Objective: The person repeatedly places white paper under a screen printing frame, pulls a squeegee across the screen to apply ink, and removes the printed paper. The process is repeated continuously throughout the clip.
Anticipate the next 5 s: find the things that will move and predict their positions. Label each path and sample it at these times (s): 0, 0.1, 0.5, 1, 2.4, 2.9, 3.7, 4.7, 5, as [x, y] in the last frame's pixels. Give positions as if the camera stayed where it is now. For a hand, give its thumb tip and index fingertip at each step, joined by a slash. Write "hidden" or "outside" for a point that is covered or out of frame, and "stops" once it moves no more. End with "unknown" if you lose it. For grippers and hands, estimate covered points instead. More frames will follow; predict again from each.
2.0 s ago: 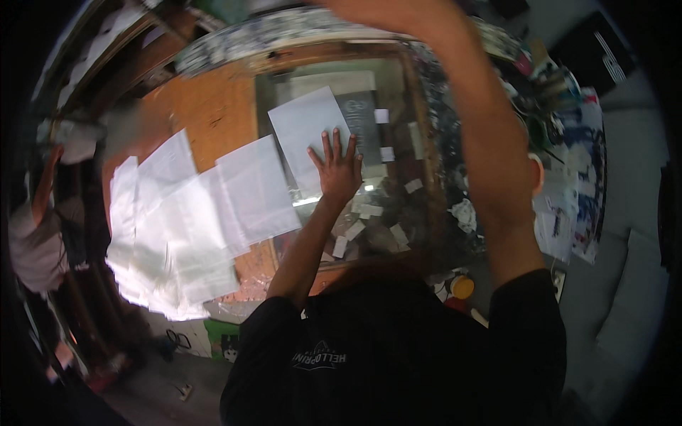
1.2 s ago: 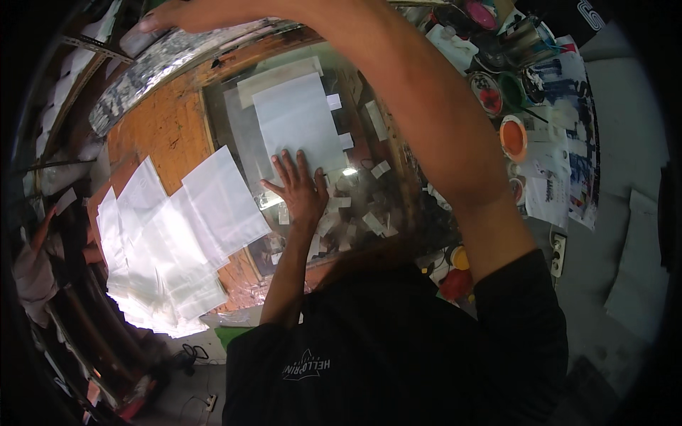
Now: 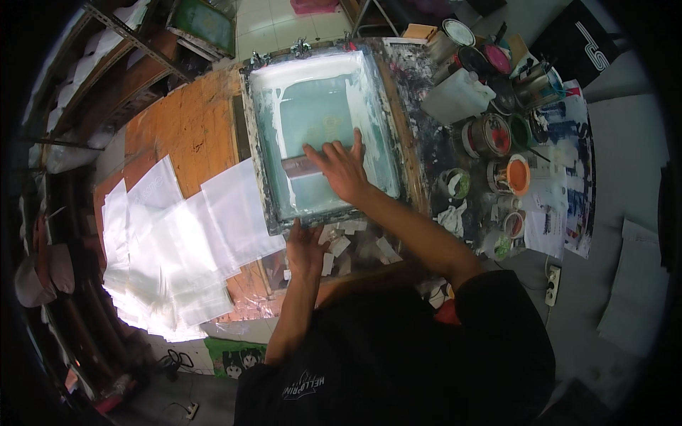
screen printing frame: [322, 136] [321, 138] [320, 136] [330, 122] [277, 56] [283, 42] [322, 133] [322, 137] [328, 139]
squeegee: [314, 163] [308, 138] [311, 122] [328, 142] hidden outside [326, 151] [330, 205] [329, 196]
white paper sheet: [241, 211] [241, 211] [241, 211] hidden [291, 157] [325, 148] hidden hidden hidden
left hand: [299, 223]/[305, 220] [299, 223]/[300, 220] [296, 224]/[309, 228] [274, 209]/[281, 193] [321, 184]/[311, 164] [338, 187]/[330, 166] [290, 228]/[303, 219] [297, 226]/[307, 224] [290, 231]/[299, 226]
right hand: [328, 163]/[309, 147] [323, 136]/[304, 121] [320, 130]/[303, 112] [301, 166]/[303, 116] outside outside [340, 157]/[331, 145] [340, 215]/[326, 201] [329, 207]/[323, 190]

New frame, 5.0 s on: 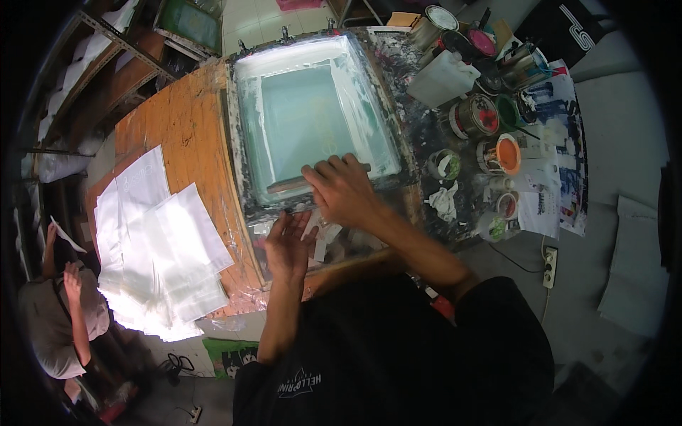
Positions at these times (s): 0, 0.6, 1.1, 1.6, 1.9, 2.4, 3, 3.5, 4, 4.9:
screen printing frame: [314, 122] [265, 48] [278, 17] [284, 31] [289, 30] [268, 43] [261, 37] [249, 47] [320, 112] [306, 123]
squeegee: [318, 178] [249, 12] outside outside outside outside [212, 0] [206, 13] [303, 150] [298, 119]
white paper sheet: hidden [311, 144] [195, 156] [199, 224] [199, 224] hidden hidden hidden hidden hidden
white paper sheet: hidden hidden hidden [195, 278] [203, 254] [291, 134] [315, 137] [312, 139] hidden hidden
left hand: [281, 217]/[290, 211] [272, 113]/[267, 110] [154, 179]/[158, 179] [202, 266]/[180, 264] [201, 243]/[178, 243] [338, 153]/[325, 131] [329, 174]/[308, 154] [328, 180]/[312, 161] [277, 210]/[266, 184] [285, 209]/[301, 206]
right hand: [318, 189]/[311, 173] [246, 7]/[283, 13] outside outside outside outside/[310, 1] outside outside/[279, 1] [286, 157]/[299, 131] [310, 121]/[292, 103]

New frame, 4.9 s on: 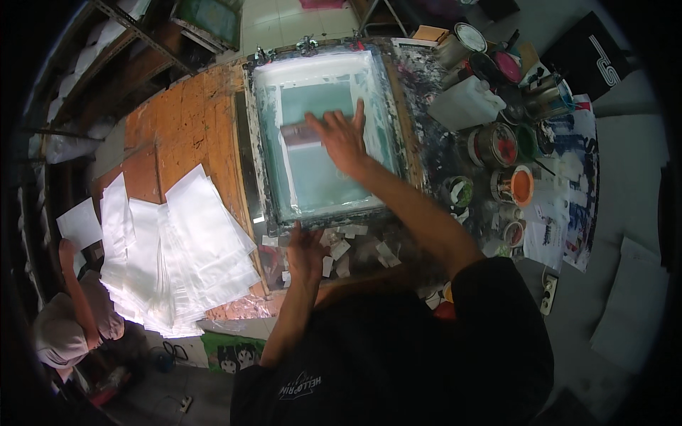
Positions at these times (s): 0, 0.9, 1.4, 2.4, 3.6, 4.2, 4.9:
screen printing frame: [323, 136] [340, 123] [311, 41] [291, 48] [330, 138] [322, 135] [329, 139]
squeegee: [314, 131] [334, 142] outside hidden [329, 161] [320, 100] [330, 201]
left hand: [295, 224]/[310, 220] [274, 216]/[277, 195] [300, 120]/[298, 117] [355, 172]/[346, 150] [296, 233]/[302, 219] [303, 233]/[311, 228] [301, 232]/[308, 224]
right hand: [327, 134]/[309, 115] [305, 168]/[313, 118] outside outside [344, 168]/[333, 149] [326, 105]/[316, 101] [334, 211]/[324, 196]

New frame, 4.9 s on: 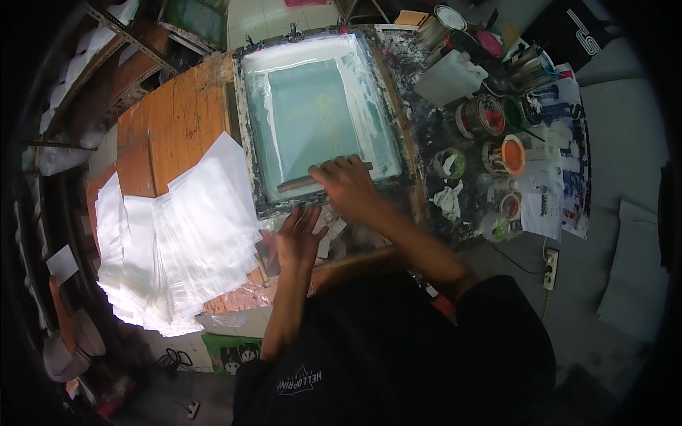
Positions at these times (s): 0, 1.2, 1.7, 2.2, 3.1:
screen printing frame: [318, 119] [283, 11] [289, 24] [276, 27] [318, 119]
squeegee: [323, 177] hidden outside outside [322, 169]
white paper sheet: hidden [148, 181] [174, 165] stops
white paper sheet: [229, 170] [229, 170] [326, 121] hidden hidden
left hand: [295, 211]/[302, 205] [145, 202]/[126, 211] [345, 154]/[334, 129] unknown
right hand: [327, 187]/[316, 171] outside outside outside [331, 169]/[312, 151]

